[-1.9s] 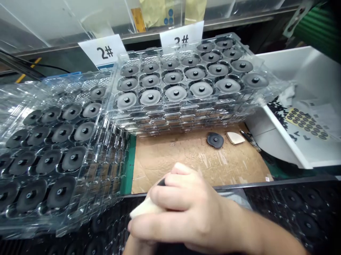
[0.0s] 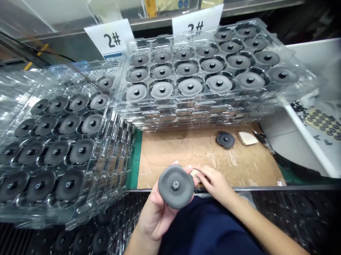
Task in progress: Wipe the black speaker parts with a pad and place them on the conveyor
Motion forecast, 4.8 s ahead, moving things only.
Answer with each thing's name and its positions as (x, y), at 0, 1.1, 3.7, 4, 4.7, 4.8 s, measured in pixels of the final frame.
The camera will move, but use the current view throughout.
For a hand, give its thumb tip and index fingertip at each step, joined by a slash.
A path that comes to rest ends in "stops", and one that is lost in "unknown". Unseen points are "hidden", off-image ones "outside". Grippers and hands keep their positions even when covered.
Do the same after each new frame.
black oval speaker part: (176, 186) (170, 182) hidden (183, 188) (170, 177) (171, 178)
white wedge-shaped wiping pad: (196, 174) (196, 166) hidden hidden (172, 197) (177, 196)
left hand: (156, 195)/(174, 166) (169, 199)/(159, 162) unknown
right hand: (200, 171)/(194, 168) (198, 165)/(191, 160) (194, 191)/(176, 191) (193, 173)/(177, 174) (178, 198)/(160, 192) (175, 191)/(161, 186)

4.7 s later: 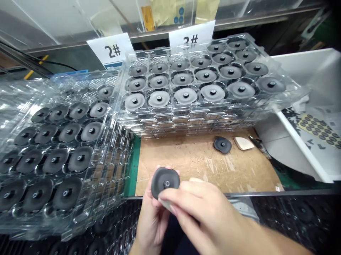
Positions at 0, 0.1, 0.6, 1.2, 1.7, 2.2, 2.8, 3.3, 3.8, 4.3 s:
black oval speaker part: (166, 183) (167, 184) (178, 194) (172, 201) (175, 204) (174, 198) (169, 196) (180, 205) (183, 221) (168, 206)
white wedge-shaped wiping pad: (167, 205) (171, 203) (188, 183) (190, 159) (178, 175) (180, 189) (172, 216) (184, 179) (182, 171) (181, 166)
left hand: (163, 189)/(163, 170) (166, 193)/(166, 170) (176, 202)/(172, 174) (152, 209)/(170, 177) (163, 205)/(178, 181) (168, 216)/(174, 176) (178, 214)/(168, 178) (179, 220)/(175, 181) (168, 219)/(181, 197) (143, 201)/(167, 185)
right hand: (172, 205)/(155, 200) (170, 199)/(156, 193) (198, 195)/(182, 187) (193, 165)/(181, 162) (190, 188)/(176, 180) (193, 203)/(174, 194) (187, 228)/(168, 221) (212, 205)/(195, 192) (188, 212)/(168, 205) (190, 169)/(182, 164)

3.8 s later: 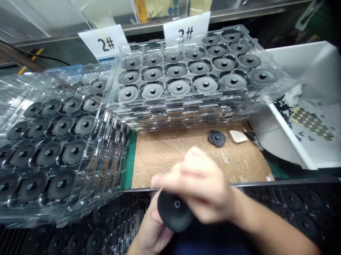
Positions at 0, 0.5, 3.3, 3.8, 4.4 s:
black oval speaker part: (176, 208) (162, 195) (193, 44) stops
black oval speaker part: hidden hidden (282, 68) (268, 105) (235, 190)
white wedge-shaped wiping pad: (178, 165) (177, 161) hidden (174, 159) (174, 159)
left hand: (159, 205)/(173, 186) (137, 190)/(160, 174) (210, 17)/(196, 26) unknown
right hand: (176, 194)/(158, 190) (184, 162)/(177, 157) (315, 107)/(303, 98) unknown

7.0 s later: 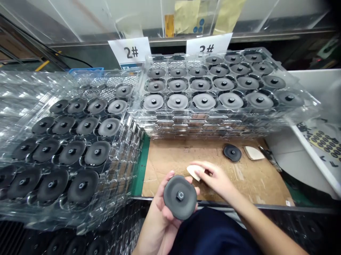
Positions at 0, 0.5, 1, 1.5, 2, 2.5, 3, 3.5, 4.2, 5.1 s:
black oval speaker part: (180, 197) (175, 183) (186, 191) (192, 187) (199, 186) (193, 184) (180, 175) (186, 184) (187, 189) (194, 186)
white wedge-shaped wiping pad: (194, 171) (194, 164) (179, 182) (193, 206) (202, 186) (202, 184) (198, 182) (181, 189) (187, 197) (215, 187)
left hand: (171, 210)/(173, 173) (163, 184)/(164, 166) (182, 187)/(180, 168) (189, 190)/(182, 170) (194, 190)/(185, 167) (187, 187)/(179, 166) (175, 178)/(167, 162) (186, 187)/(177, 164) (183, 189)/(180, 169) (184, 185)/(182, 166)
right hand: (198, 166)/(191, 162) (196, 169)/(191, 163) (204, 183)/(190, 173) (197, 199)/(185, 202) (227, 197)/(212, 187) (214, 194)/(202, 189) (205, 179)/(198, 177) (195, 196)/(183, 196) (207, 205)/(193, 207) (217, 186)/(208, 180)

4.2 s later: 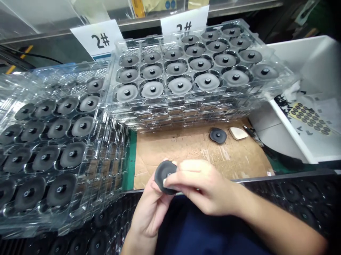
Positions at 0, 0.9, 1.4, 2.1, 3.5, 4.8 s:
black oval speaker part: (167, 177) (173, 173) (178, 188) hidden (174, 203) hidden
white wedge-shaped wiping pad: (170, 184) (200, 171) (166, 179) (170, 189) (164, 192) (178, 202)
left hand: (165, 177)/(163, 159) (165, 173)/(164, 156) (176, 182)/(171, 163) unknown
right hand: (182, 189)/(170, 193) (197, 170)/(190, 165) (180, 182)/(165, 177) (185, 191)/(168, 193) (181, 204)/(165, 202) (197, 207)/(179, 205)

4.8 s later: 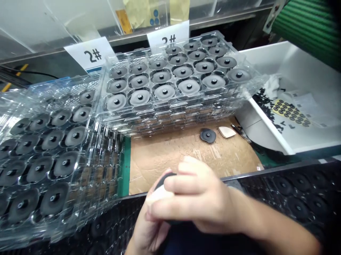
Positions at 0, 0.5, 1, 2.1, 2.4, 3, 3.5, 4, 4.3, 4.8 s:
black oval speaker part: hidden (170, 192) (168, 187) (155, 204) (150, 210) (157, 193) (153, 197) (166, 212) (174, 204) (177, 194)
white wedge-shaped wiping pad: (158, 197) (182, 152) (171, 174) (147, 206) (164, 164) stops
right hand: (174, 199)/(159, 199) (185, 156)/(174, 154) (177, 173)/(166, 165) (151, 204)/(136, 209) (164, 161)/(158, 159) (171, 176)/(163, 176) (173, 199)/(162, 191) (175, 219)/(169, 209) (184, 211)/(184, 204) (187, 153)/(182, 154)

